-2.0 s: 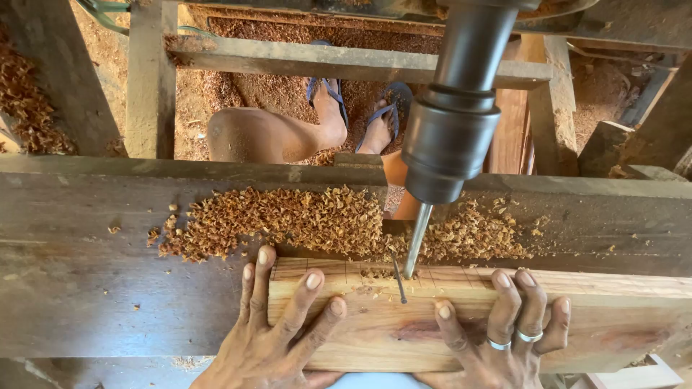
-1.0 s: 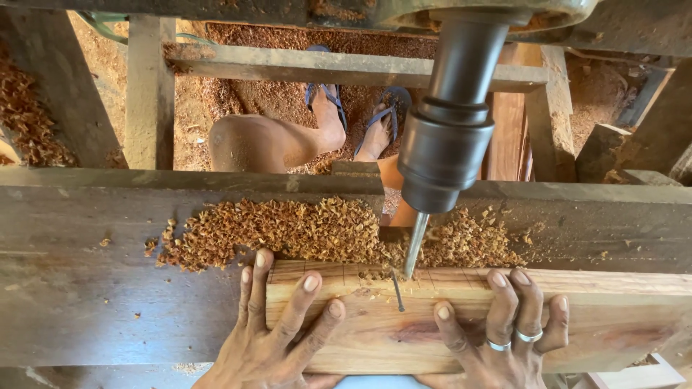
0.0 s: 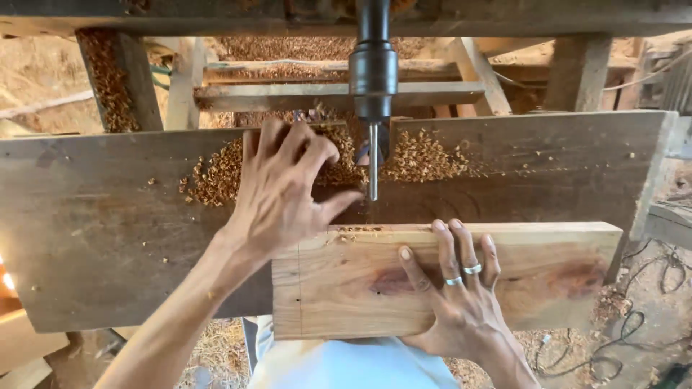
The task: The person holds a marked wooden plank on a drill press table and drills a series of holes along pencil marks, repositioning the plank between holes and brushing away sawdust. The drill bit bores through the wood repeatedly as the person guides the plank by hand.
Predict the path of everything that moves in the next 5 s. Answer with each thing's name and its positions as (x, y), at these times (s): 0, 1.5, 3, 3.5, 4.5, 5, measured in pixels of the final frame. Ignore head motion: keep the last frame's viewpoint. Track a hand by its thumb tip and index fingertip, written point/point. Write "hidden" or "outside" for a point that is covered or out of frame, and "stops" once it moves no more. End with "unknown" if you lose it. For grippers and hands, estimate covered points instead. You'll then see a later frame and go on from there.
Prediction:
light wooden plank with a reddish knot: (440, 280) (438, 253) (440, 247) (440, 246) (441, 240) (439, 264)
left hand: (355, 190)/(325, 152) (337, 323)/(330, 240) (336, 321)/(332, 238) (339, 321)/(334, 239) (341, 310)/(335, 225) (336, 329)/(329, 251)
right hand: (395, 337)/(403, 253) (395, 314)/(405, 240) (385, 311)/(405, 233) (386, 314)/(407, 228) (390, 299)/(408, 219) (393, 323)/(405, 250)

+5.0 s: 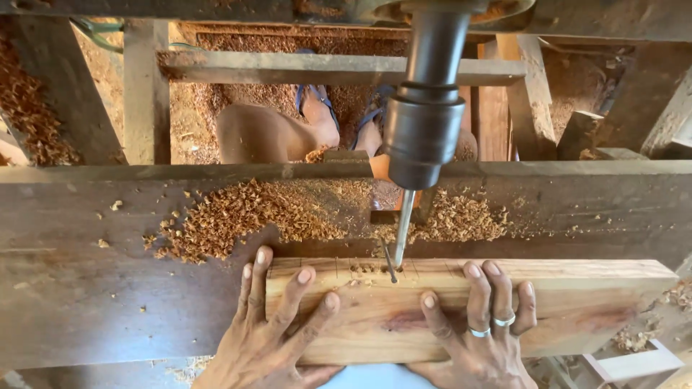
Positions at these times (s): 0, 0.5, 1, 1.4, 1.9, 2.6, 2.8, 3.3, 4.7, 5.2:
light wooden plank with a reddish knot: (460, 310) (456, 304) (460, 298) (458, 308) (460, 304) (461, 311) (454, 316) (469, 350) (470, 313) (476, 300)
left hand: (339, 371)/(336, 299) (339, 365)/(336, 292) (337, 364)/(334, 286) (337, 369)/(336, 289) (335, 366)/(337, 287) (333, 379)/(332, 293) (331, 372)/(329, 291) outside/(344, 316) (346, 372)/(344, 295) (350, 364)/(350, 286)
right hand: (400, 358)/(423, 293) (400, 349)/(420, 287) (398, 352)/(422, 280) (400, 363)/(421, 287) (408, 357)/(423, 286) (392, 364)/(426, 286) (392, 358)/(418, 292) outside/(437, 310) (573, 310)/(646, 289) (584, 290)/(657, 271)

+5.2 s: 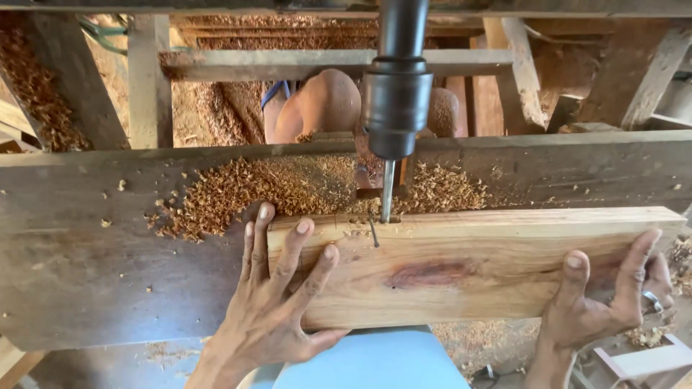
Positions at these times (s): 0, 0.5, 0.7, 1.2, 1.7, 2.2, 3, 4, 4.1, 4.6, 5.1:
light wooden plank with a reddish knot: (463, 270) (464, 287) (464, 275) (460, 287) (457, 325) (469, 372) (462, 350) (445, 307) (444, 308) (443, 303) (444, 296)
left hand: (342, 335)/(336, 253) (341, 344)/(335, 271) (343, 340)/(336, 266) (337, 346)/(333, 267) outside/(246, 369) outside outside/(254, 353) (338, 375)/(311, 300) (336, 372)/(315, 300) (327, 365)/(324, 299) (325, 363)/(324, 294)
right hand: (572, 259)/(648, 240) (563, 282)/(635, 264) (566, 274)/(635, 256) (563, 280)/(634, 263) (614, 286)/(631, 281) outside/(651, 339) (685, 372)/(649, 316) (407, 370)/(437, 291) (405, 367)/(431, 290) (398, 360)/(430, 286) (407, 350)/(433, 286)

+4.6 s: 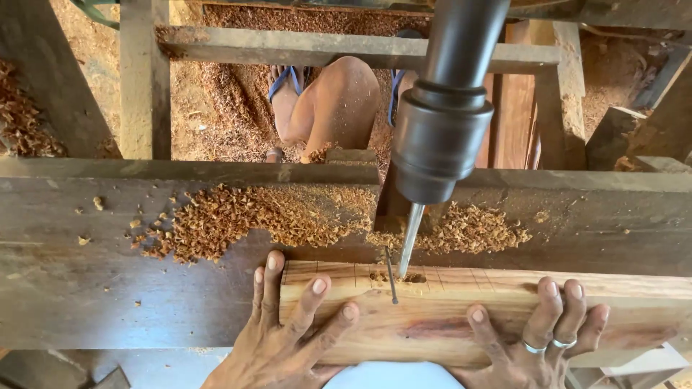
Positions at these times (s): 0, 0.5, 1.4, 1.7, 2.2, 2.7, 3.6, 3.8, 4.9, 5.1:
left hand: (351, 369)/(355, 308) (349, 369)/(355, 302) (344, 367)/(355, 299) (345, 367)/(356, 301) (342, 358)/(356, 298) (349, 374)/(358, 305) (348, 368)/(362, 301) (348, 367)/(362, 302) (353, 364)/(367, 297) (354, 361)/(364, 292)
right hand: (428, 370)/(472, 298) (437, 360)/(472, 295) (426, 369)/(464, 305) (426, 371)/(461, 302) (426, 362)/(465, 298) (424, 368)/(461, 304) (427, 358)/(466, 299) (428, 357)/(466, 300) (430, 355)/(472, 295) (435, 356)/(471, 296)

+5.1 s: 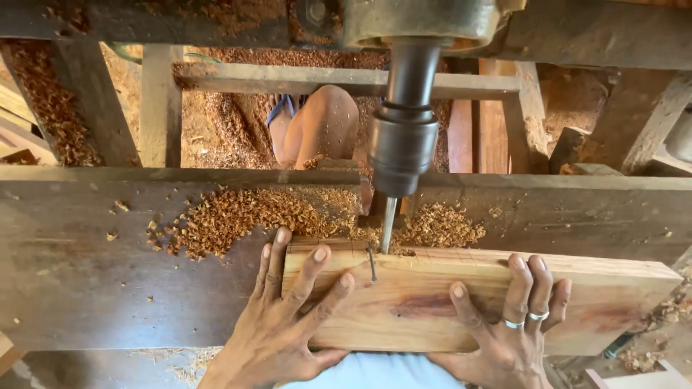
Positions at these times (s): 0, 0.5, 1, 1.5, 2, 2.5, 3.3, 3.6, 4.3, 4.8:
left hand: (346, 353)/(353, 277) (347, 361)/(355, 297) (348, 359)/(358, 293) (348, 360)/(358, 289) (353, 355)/(358, 290) (352, 361)/(358, 289) (354, 358)/(356, 285) stops

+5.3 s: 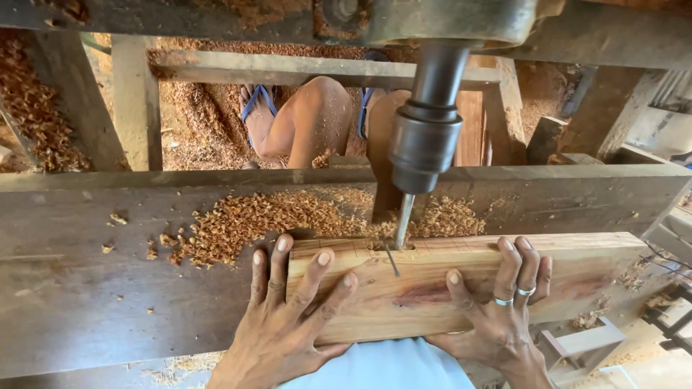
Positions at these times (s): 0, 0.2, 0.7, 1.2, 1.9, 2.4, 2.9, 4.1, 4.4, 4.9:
left hand: (349, 348)/(354, 280) (350, 350)/(348, 283) (346, 357)/(344, 282) (347, 351)/(347, 281) (356, 354)/(353, 275) (355, 354)/(353, 278) (347, 351)/(339, 275) (345, 353)/(337, 281) (361, 351)/(352, 282) (355, 350)/(347, 279)
right hand: (419, 327)/(445, 270) (417, 332)/(438, 276) (411, 339)/(431, 275) (410, 340)/(432, 270) (452, 363)/(463, 277) (448, 346)/(454, 285) (445, 338)/(443, 281) (442, 338)/(440, 282) (462, 335)/(459, 276) (442, 333)/(448, 277)

